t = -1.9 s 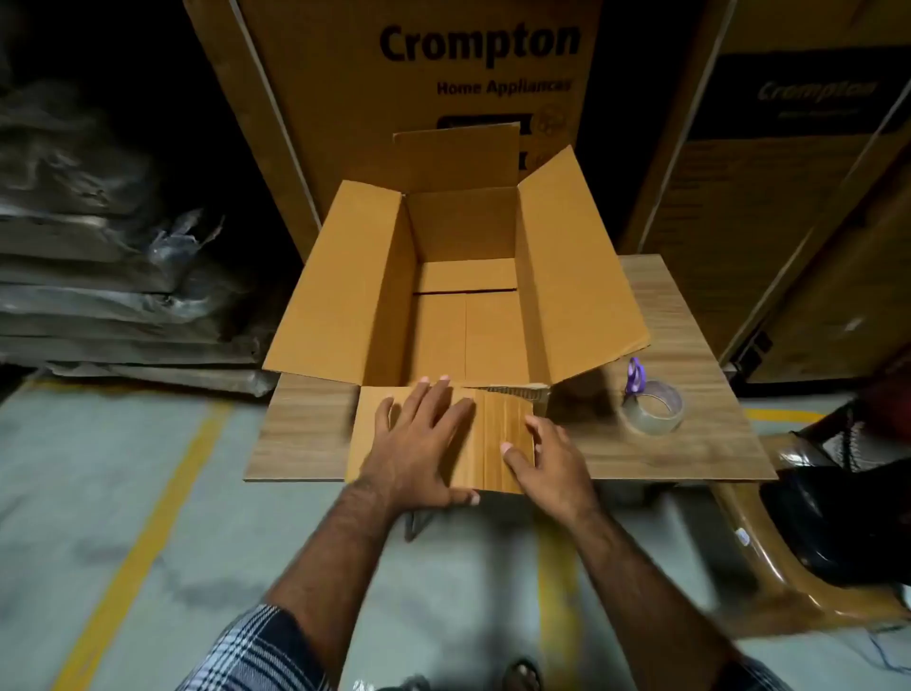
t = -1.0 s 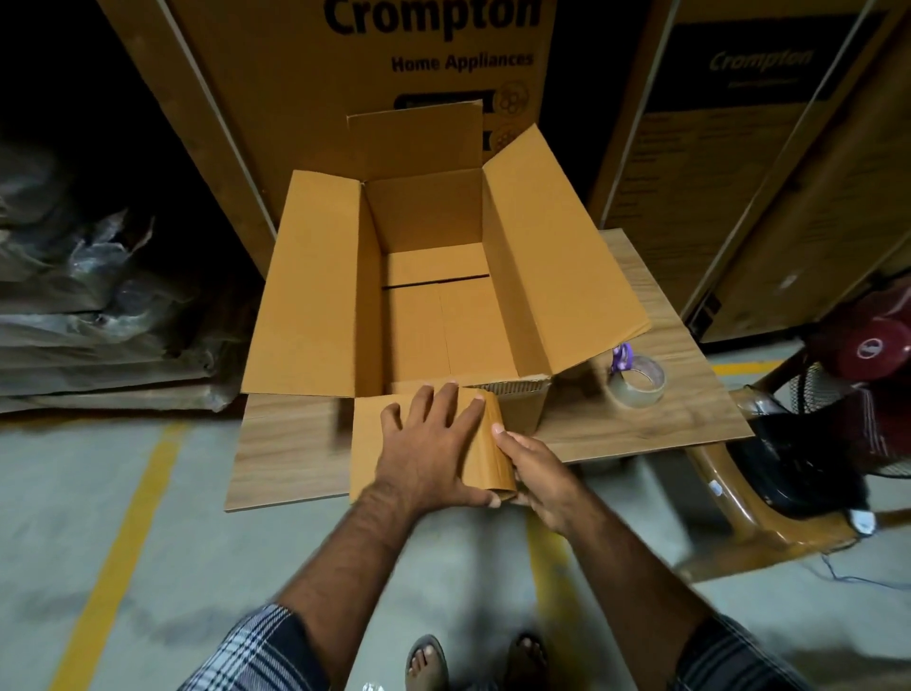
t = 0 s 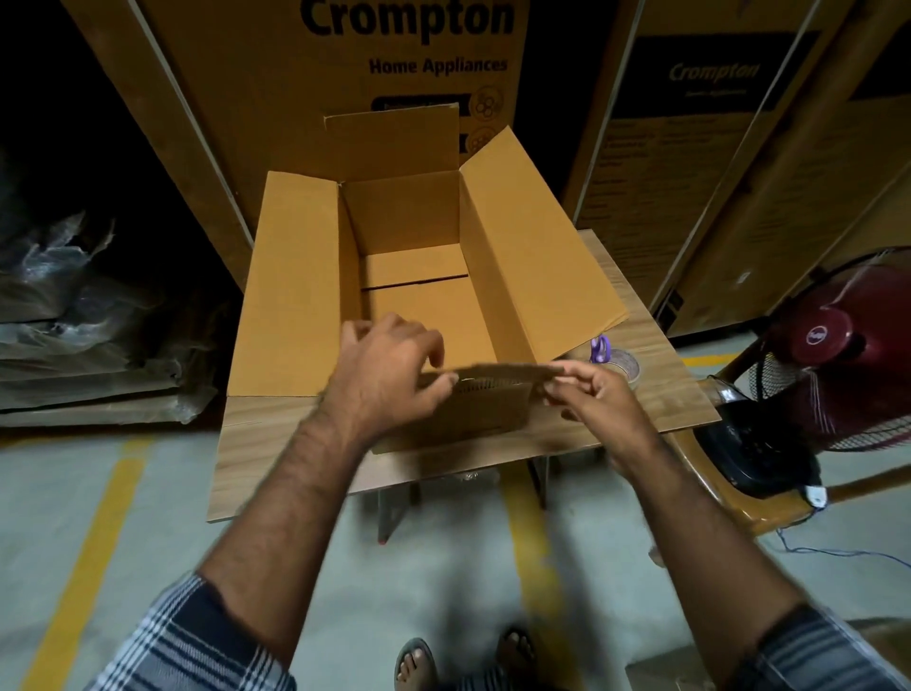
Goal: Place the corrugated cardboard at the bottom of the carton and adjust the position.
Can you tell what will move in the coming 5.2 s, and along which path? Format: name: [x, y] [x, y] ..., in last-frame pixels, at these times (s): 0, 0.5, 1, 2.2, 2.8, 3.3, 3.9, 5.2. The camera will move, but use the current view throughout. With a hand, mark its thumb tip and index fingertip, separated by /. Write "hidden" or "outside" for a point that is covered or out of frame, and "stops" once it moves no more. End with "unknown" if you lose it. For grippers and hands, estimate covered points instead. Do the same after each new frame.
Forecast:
open brown cardboard carton: [421, 302] [421, 294] [422, 294] [432, 297] [444, 296] [446, 296] [445, 298] [420, 279]
left hand: [456, 369]/[438, 359] [412, 352]/[387, 287] [439, 379]/[426, 342] [476, 485]/[464, 372] [476, 486]/[466, 374] [477, 487]/[466, 373] [478, 486]/[464, 374] [450, 389]/[427, 299]
right hand: [550, 390]/[540, 378] [520, 319]/[511, 329] [544, 319]/[531, 337] [518, 366]/[523, 385] [526, 367]/[543, 399] [496, 404]/[486, 384] [533, 391]/[513, 354] [529, 341]/[518, 322]

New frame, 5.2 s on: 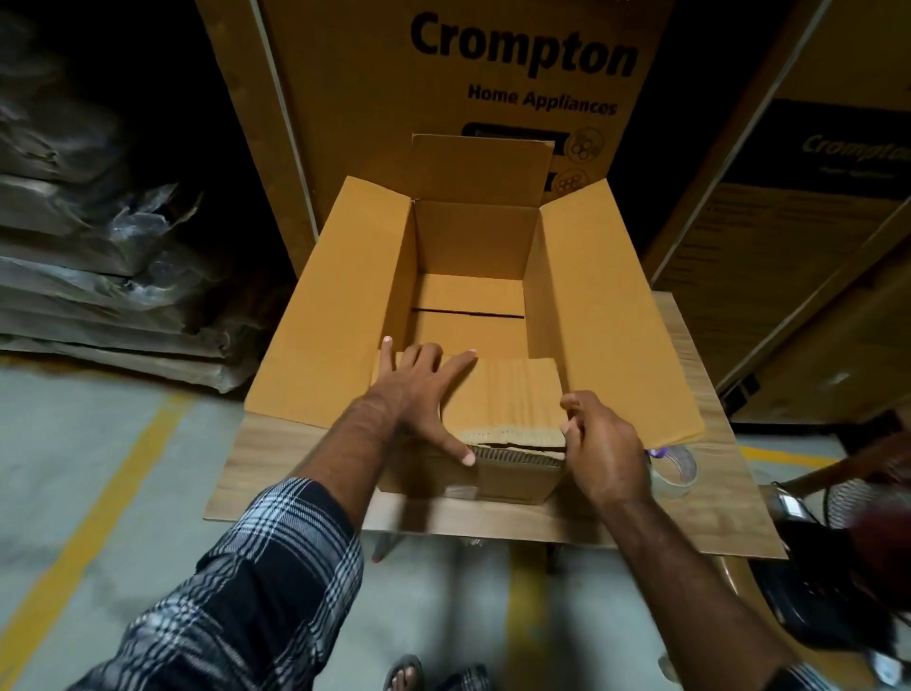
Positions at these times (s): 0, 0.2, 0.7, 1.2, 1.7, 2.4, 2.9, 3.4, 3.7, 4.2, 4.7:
left hand: [473, 459]/[472, 348] [472, 460]/[472, 355] [472, 461]/[483, 369] [472, 463]/[486, 373] [471, 461]/[485, 373] [471, 457]/[483, 383] [470, 453]/[480, 378] [469, 457]/[481, 382] [467, 457]/[481, 380] [486, 454]/[482, 376] [549, 493]/[537, 497]
right hand: [574, 424]/[567, 399] [569, 430]/[557, 413] [517, 454]/[520, 442] [498, 451]/[509, 454] [494, 445]/[508, 444] [526, 469]/[503, 437] [545, 466]/[537, 432] [524, 458]/[517, 444] [561, 468]/[552, 444] [498, 469]/[500, 433] [585, 480]/[579, 473]

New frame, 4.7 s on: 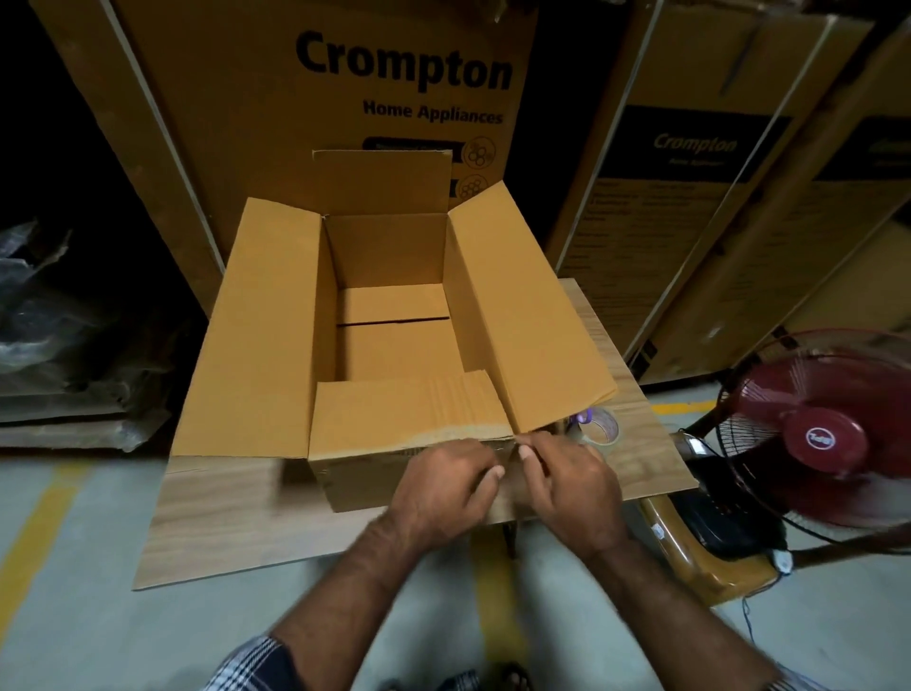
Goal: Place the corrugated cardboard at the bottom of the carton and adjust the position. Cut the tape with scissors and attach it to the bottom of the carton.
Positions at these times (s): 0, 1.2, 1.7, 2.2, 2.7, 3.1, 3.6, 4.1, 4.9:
roll of clear tape: [596, 429] [574, 484] [486, 566] [482, 596] [551, 585] [552, 531] [556, 520] [535, 572] [538, 565]
purple-handled scissors: [584, 417] [592, 443] [550, 542] [560, 584] [633, 499] [583, 437] [644, 419] stops
strip of clear tape: hidden hidden hidden hidden hidden hidden hidden [543, 494] [513, 496]
left hand: [500, 469]/[491, 476] [552, 491]/[534, 479] [494, 559]/[475, 505] [498, 559]/[482, 532] [549, 537]/[546, 533] [545, 494]/[539, 498] [560, 496]/[546, 487] [557, 529]/[531, 529] [523, 525]/[521, 535]
right hand: [530, 450]/[523, 447] [574, 487]/[578, 455] [545, 509]/[531, 511] [515, 562]/[517, 549] [596, 499]/[599, 487] [573, 468]/[568, 449] [539, 487]/[537, 481] [546, 468]/[556, 469] [526, 469]/[536, 472]

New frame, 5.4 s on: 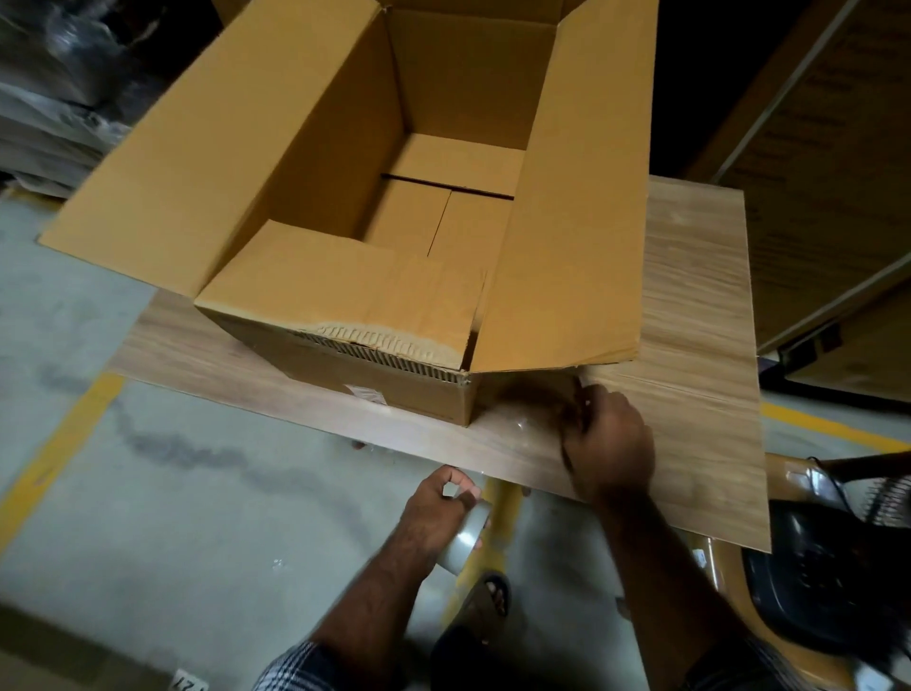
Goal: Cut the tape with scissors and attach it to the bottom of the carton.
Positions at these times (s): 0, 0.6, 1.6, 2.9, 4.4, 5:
roll of clear tape: [464, 534] [459, 544] [461, 542] [470, 547] [411, 574] [326, 542]
purple-handled scissors: [582, 399] [587, 473] [506, 564] [494, 527] [440, 555] [316, 624]
strip of clear tape: [501, 445] [504, 456] [504, 453] [499, 448] [488, 465] [433, 487]
left hand: [481, 493]/[476, 494] [496, 507]/[474, 501] [481, 506]/[477, 503] [479, 498]/[485, 498] [427, 512]/[433, 527] [356, 502]/[354, 475]
right hand: [569, 414]/[588, 410] [588, 478]/[596, 460] [517, 543]/[519, 542] [506, 523]/[498, 509] [469, 557]/[467, 534] [368, 607]/[381, 546]

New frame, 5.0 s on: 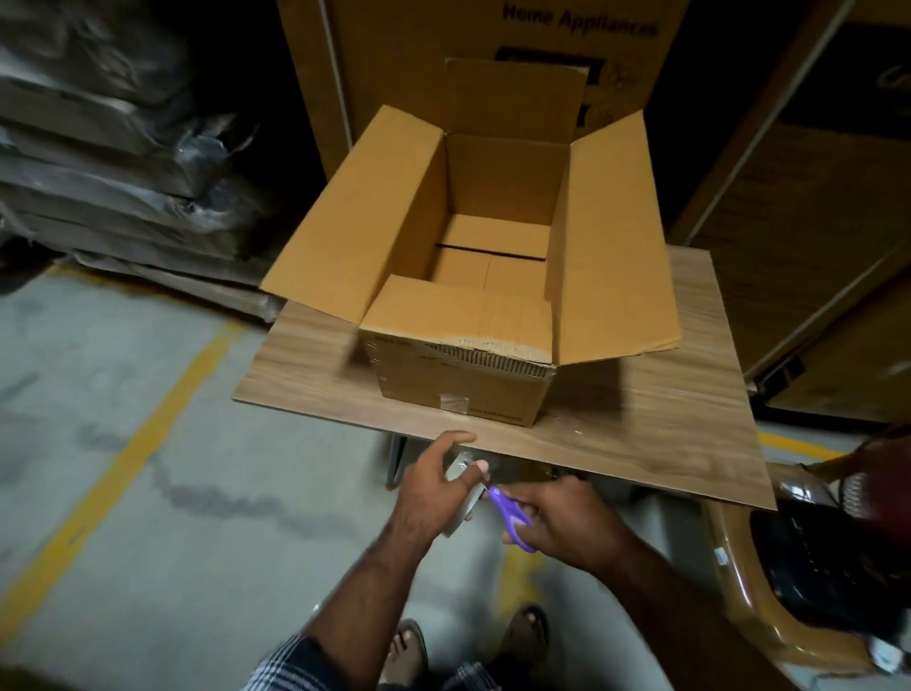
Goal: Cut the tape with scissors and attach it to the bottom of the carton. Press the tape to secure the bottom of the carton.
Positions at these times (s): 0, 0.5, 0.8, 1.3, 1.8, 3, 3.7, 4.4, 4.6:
roll of clear tape: [464, 493] [519, 481] [617, 445] [668, 405] stops
purple-handled scissors: [504, 507] [563, 457] [664, 416] [661, 376] stops
strip of clear tape: [541, 445] [556, 438] [561, 437] [567, 435] [574, 437] [497, 374] [506, 370] stops
left hand: [487, 460]/[480, 443] [509, 439]/[522, 437] [579, 416]/[585, 417] [561, 457]/[545, 467] [566, 456]/[560, 460] [461, 364]/[450, 365] [472, 359]/[464, 365] [473, 346]/[462, 356] [474, 343]/[460, 357]
right hand: [506, 531]/[499, 498] [544, 517]/[548, 507] [611, 452]/[628, 445] [654, 421]/[663, 412] [574, 453]/[576, 468] [537, 379]/[539, 370] [545, 371]/[567, 379] [547, 365]/[566, 375] [548, 364]/[564, 376]

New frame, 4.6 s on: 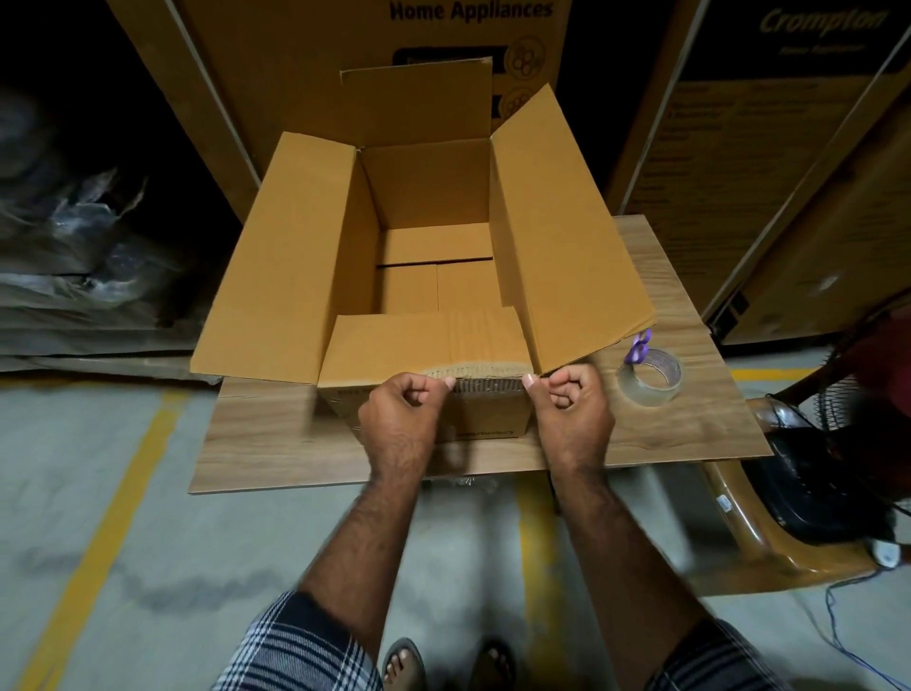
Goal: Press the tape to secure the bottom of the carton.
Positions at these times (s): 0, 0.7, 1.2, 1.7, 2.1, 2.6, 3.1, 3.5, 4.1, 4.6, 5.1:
left hand: [449, 373]/[437, 390] [445, 370]/[436, 392] [445, 366]/[435, 388] [445, 369]/[419, 409] [474, 389]/[477, 398] [479, 440]/[475, 409] [448, 462]/[453, 381] [468, 444]/[475, 385] [451, 380]/[462, 361] [413, 390]/[435, 357] [435, 390]/[451, 362]
right hand: [530, 376]/[550, 384] [529, 376]/[547, 384] [530, 377]/[547, 386] [531, 372]/[557, 394] [493, 388]/[490, 394] [497, 421]/[500, 408] [494, 447]/[504, 381] [507, 437]/[509, 392] [499, 381]/[488, 360] [547, 388]/[528, 355] [511, 396]/[493, 356]

